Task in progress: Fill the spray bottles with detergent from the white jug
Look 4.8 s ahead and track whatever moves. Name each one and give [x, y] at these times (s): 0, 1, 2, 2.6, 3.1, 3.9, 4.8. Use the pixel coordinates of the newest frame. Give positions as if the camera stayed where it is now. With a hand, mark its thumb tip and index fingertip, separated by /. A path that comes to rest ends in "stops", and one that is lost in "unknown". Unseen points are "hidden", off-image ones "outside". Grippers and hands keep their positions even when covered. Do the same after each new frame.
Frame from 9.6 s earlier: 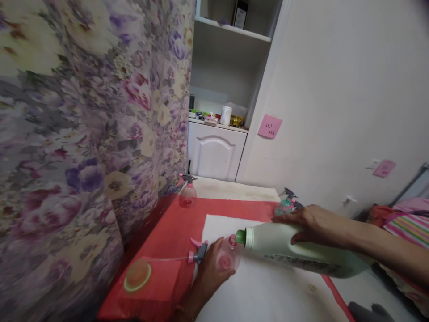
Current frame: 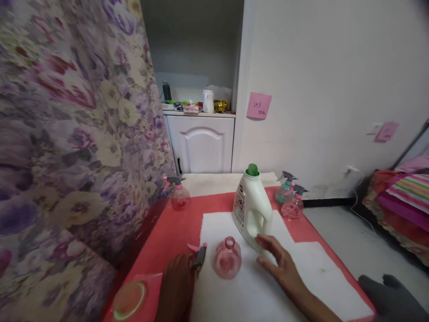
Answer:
round pink spray bottle: [228, 259] [264, 281] [265, 282] [266, 282] [269, 284] [269, 286] [291, 304]
grey and pink trigger spray head: [198, 258] [198, 253] [230, 226] [267, 241] [266, 249] [265, 251] [265, 253]
left hand: [193, 262]/[197, 261] [192, 261]/[197, 258] [238, 239]/[232, 223] [280, 253]/[269, 240] [277, 267]/[268, 250] [276, 271]/[269, 254] [275, 275]/[273, 255]
right hand: [260, 259]/[259, 238] [270, 315]/[265, 260] [261, 315]/[264, 258] [258, 312]/[265, 258] [260, 313]/[266, 257] [260, 313]/[264, 256] [273, 274]/[266, 261]

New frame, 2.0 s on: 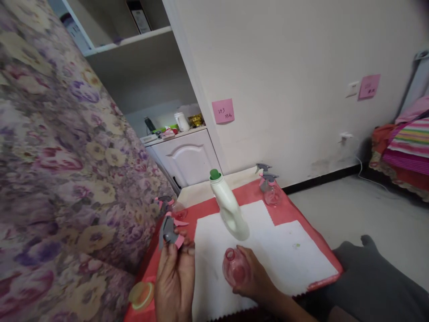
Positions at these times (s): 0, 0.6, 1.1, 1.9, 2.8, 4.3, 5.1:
round pink spray bottle: [236, 267] [237, 268] [239, 268] [239, 270] [235, 280] stops
grey and pink trigger spray head: [171, 233] [214, 237] [224, 242] stops
left hand: [176, 242]/[175, 231] [222, 244]/[218, 236] [230, 254]/[228, 243] [231, 258]/[229, 245] [229, 261]/[230, 245] [229, 248]/[229, 250] [228, 248]/[227, 252]
right hand: [237, 294]/[238, 248] [235, 292]/[238, 248] [235, 293]/[238, 248] [235, 293]/[238, 247] [231, 260]/[224, 251] [227, 260]/[228, 254] [228, 262]/[226, 257]

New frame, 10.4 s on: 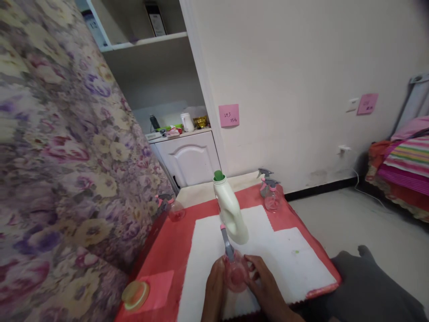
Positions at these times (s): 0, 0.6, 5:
round pink spray bottle: [236, 273] [245, 268] [279, 217]
grey and pink trigger spray head: [227, 242] [235, 242] [278, 198]
left hand: [223, 259]/[232, 257] [236, 283]/[236, 275] [181, 208]/[165, 210]
right hand: [248, 276]/[246, 259] [259, 259]/[254, 255] unknown

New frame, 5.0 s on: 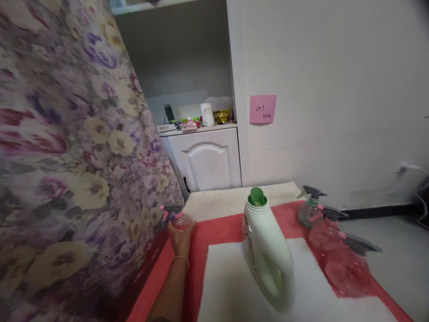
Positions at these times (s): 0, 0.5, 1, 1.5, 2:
pink spray bottle with grey trigger head: [181, 222] [190, 235] outside outside outside
left hand: [192, 221]/[172, 221] [201, 232]/[184, 229] outside/[248, 321] outside outside

